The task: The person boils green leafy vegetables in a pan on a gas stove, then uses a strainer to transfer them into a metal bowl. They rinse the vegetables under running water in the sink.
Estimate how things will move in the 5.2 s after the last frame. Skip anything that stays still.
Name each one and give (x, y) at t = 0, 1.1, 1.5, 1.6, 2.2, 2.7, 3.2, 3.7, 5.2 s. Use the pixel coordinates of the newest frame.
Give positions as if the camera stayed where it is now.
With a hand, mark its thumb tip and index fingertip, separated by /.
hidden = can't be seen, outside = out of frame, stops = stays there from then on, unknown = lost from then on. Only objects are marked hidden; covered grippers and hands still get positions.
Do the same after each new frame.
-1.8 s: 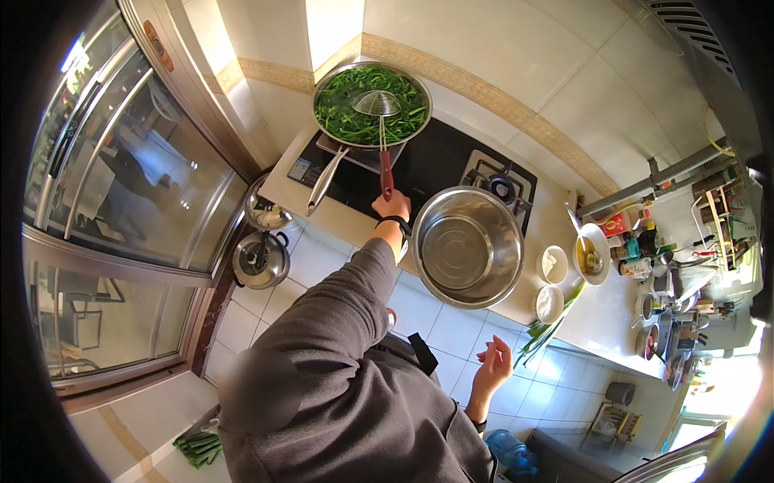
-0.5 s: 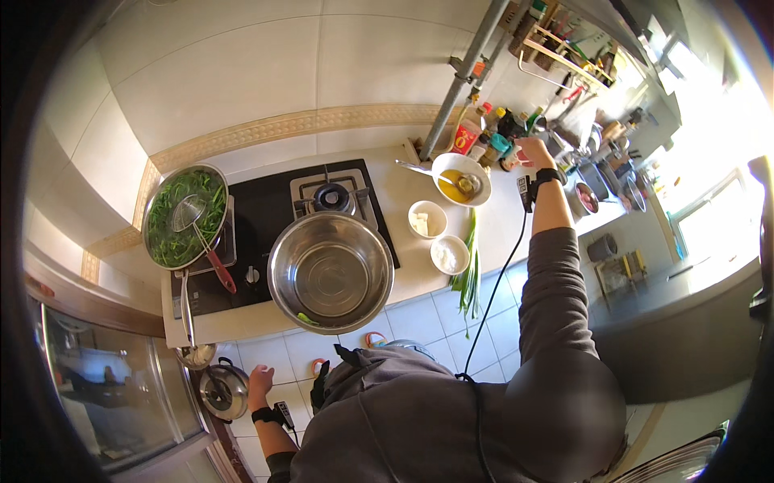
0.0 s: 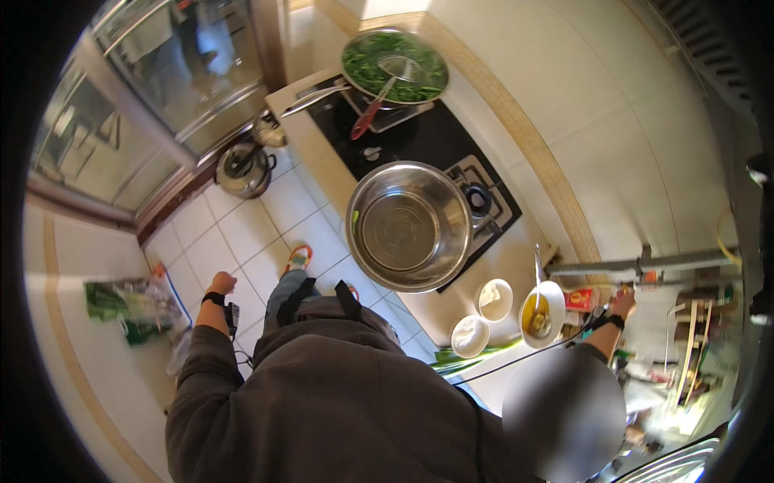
wire strainer with dark red handle: (388, 87) (388, 87) (388, 87) (388, 87) (424, 71) (417, 72) (426, 66) (398, 61) (411, 58)
left hand: (234, 284)/(230, 284) (244, 266)/(240, 273) (248, 205)/(246, 208) (238, 206)/(237, 209) (237, 196)/(235, 201) (243, 188)/(242, 193) (240, 169)/(240, 168) (392, 78)/(394, 91) (394, 94)/(396, 103)
right hand: (630, 287)/(621, 289) (612, 234)/(607, 230) (373, 136)/(409, 120) (365, 135)/(402, 114) (415, 119)/(422, 118) (417, 115)/(421, 118) (419, 109)/(424, 113) (374, 115)/(376, 117) (380, 112)/(384, 114)

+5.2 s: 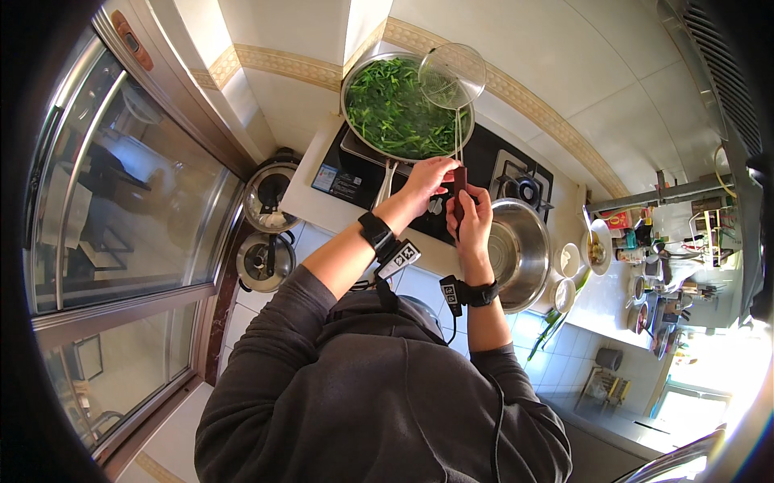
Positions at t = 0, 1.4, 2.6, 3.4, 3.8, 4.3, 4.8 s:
wire strainer with dark red handle: (457, 114) (456, 112) (428, 117) (456, 114) (436, 125) (420, 113) (426, 132)
left hand: (456, 159)/(459, 165) (353, 237)/(355, 231) (357, 244)/(357, 235) (351, 250)/(348, 242) (357, 252)/(355, 244) (356, 257)/(354, 248) (358, 260)/(356, 250)
right hand: (463, 191)/(462, 188) (477, 154)/(480, 142) (465, 174)/(467, 157) (480, 154)/(474, 148) (472, 154)/(459, 155) (448, 176)/(446, 160) (480, 209)/(477, 183)

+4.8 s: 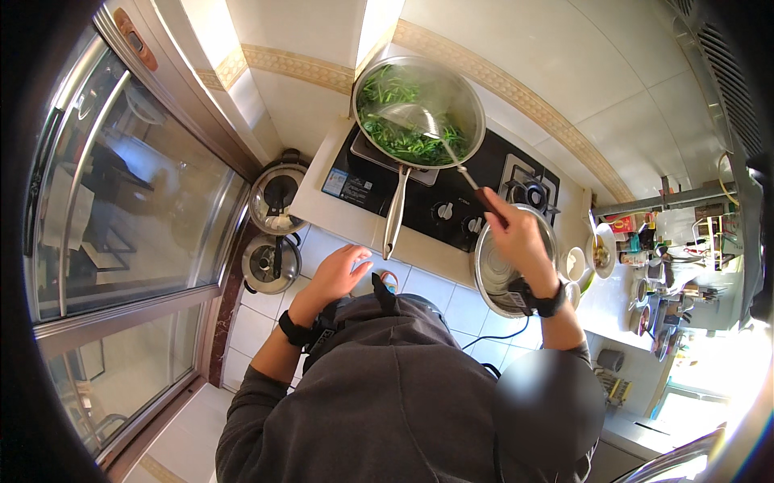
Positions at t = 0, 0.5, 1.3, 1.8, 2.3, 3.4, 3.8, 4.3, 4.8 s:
wire strainer with dark red handle: (440, 139) (458, 157) (452, 139) (456, 131) (484, 128) (461, 132) (459, 120) (500, 133) (463, 133)
first bunch of boiled leafy greens: (409, 118) (407, 113) (411, 108) (410, 106) (405, 113) (391, 107) (393, 108) (386, 117) (393, 109)
left hand: (370, 265)/(367, 255) (373, 265)/(370, 256) (368, 264)/(365, 257) (370, 266)/(368, 258) (370, 266)/(367, 258) (359, 267)/(354, 260) (357, 269)/(353, 261) stops
right hand: (492, 216)/(490, 191) (528, 213)/(520, 190) (504, 192)/(494, 168) (505, 175)/(498, 156) (559, 169)/(546, 150) (519, 154)/(507, 139) (521, 155)/(513, 137) (577, 169)/(559, 149) (527, 166)/(514, 149)

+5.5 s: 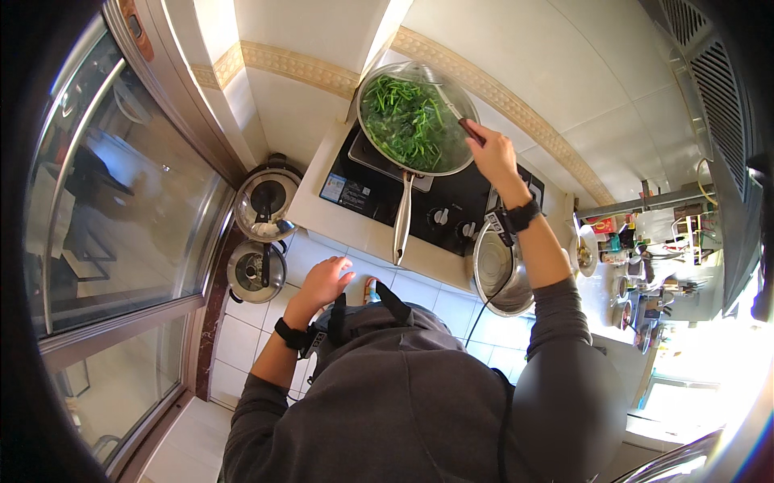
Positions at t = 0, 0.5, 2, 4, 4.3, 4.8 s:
wire strainer with dark red handle: (447, 103) (438, 126) (446, 112) (480, 113) (476, 118) (446, 148)
right hand: (469, 142)/(470, 124) (473, 187)/(469, 165) (486, 164)/(485, 147) (508, 163)/(511, 147) (500, 165)/(503, 149) (480, 182)/(469, 181)

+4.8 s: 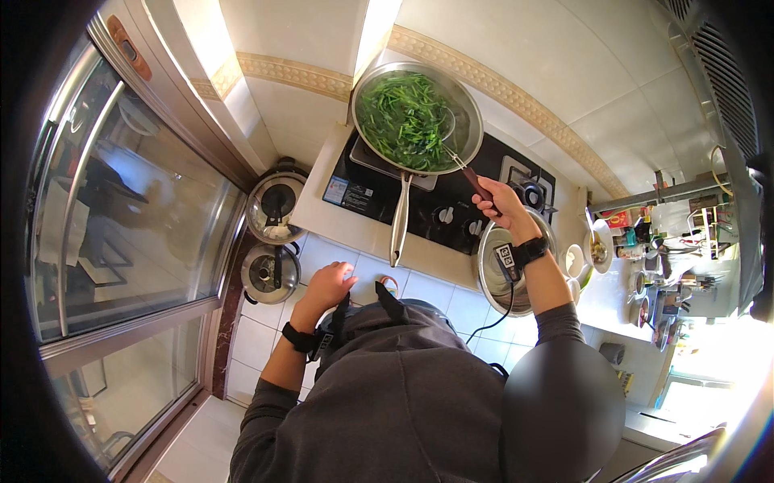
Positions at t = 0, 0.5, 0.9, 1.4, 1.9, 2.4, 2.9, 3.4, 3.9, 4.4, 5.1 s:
wire strainer with dark red handle: (446, 145) (428, 153) (427, 152) (439, 146) (463, 131) (475, 139) (480, 135) (493, 144) (480, 143) stops
large stainless steel bowl: (514, 262) (514, 262) (514, 262) (514, 262) (514, 262) (514, 262) (511, 271) (502, 268) (481, 256) (471, 252) (473, 248)
first bunch of boiled leafy greens: (408, 120) (403, 119) (405, 120) (411, 120) (439, 107) (454, 108) (457, 103) (468, 112) (454, 116) stops
left hand: (355, 279)/(349, 270) (350, 284)/(344, 276) (347, 288)/(341, 282) (350, 290)/(345, 283) (414, 294)/(415, 284) (488, 269)/(465, 259) (478, 268)/(473, 257) (454, 265)/(455, 264) (439, 258)/(441, 257) (434, 255)/(435, 251) (435, 254)/(435, 250)
right hand: (482, 178)/(471, 178) (466, 181)/(453, 184) (463, 186)/(449, 185) (476, 185)/(463, 184) (505, 170)/(491, 172) (513, 176)/(507, 188) (523, 174)/(521, 192) (533, 179)/(520, 183) (523, 177)/(515, 187) (520, 181)/(516, 194) (522, 190)/(512, 189)

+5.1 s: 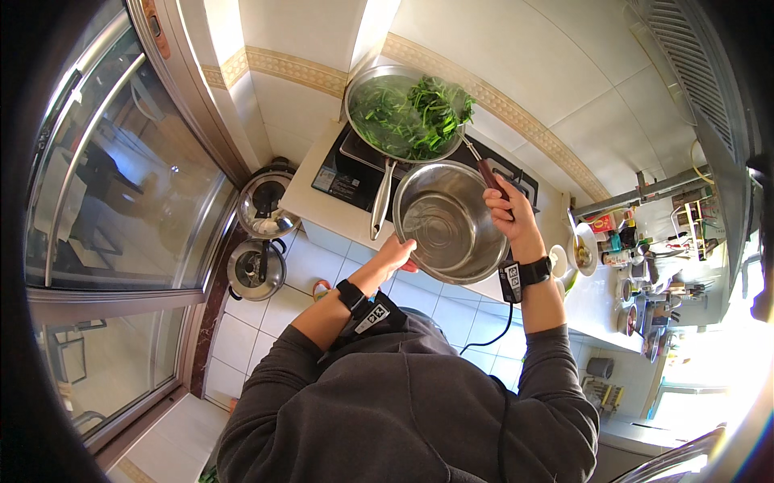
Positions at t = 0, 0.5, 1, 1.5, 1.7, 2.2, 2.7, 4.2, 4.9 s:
wire strainer with dark red handle: (460, 130) (490, 176) (473, 254) (493, 247) (502, 259) (516, 197) (465, 110) (404, 123) (443, 115)
large stainless steel bowl: (450, 222) (452, 216) (465, 210) (475, 220) (474, 220) (436, 221) (416, 223) (407, 230) (409, 234)
first bunch of boiled leafy greens: (439, 106) (467, 139) (454, 229) (445, 227) (437, 231) (442, 229) (452, 229) (444, 234) (445, 231)
second bunch of boiled leafy greens: (389, 120) (389, 120) (389, 120) (389, 120) (389, 120) (389, 120) (389, 120) (382, 101) (415, 91)
left hand: (416, 242)/(417, 240) (416, 243)/(415, 240) (413, 246)/(414, 246) (417, 248)/(418, 245) (414, 249)/(416, 246) (425, 251)/(421, 239) (439, 248)/(423, 232) (434, 253)/(422, 241) (432, 253)/(421, 242)
right hand: (500, 176)/(490, 176) (536, 231)/(520, 225) (494, 313)/(493, 297) (508, 322)/(513, 301) (515, 320)/(521, 299) (557, 272)/(543, 264) (493, 150)/(494, 142) (442, 156)/(439, 166) (485, 159)/(481, 168)

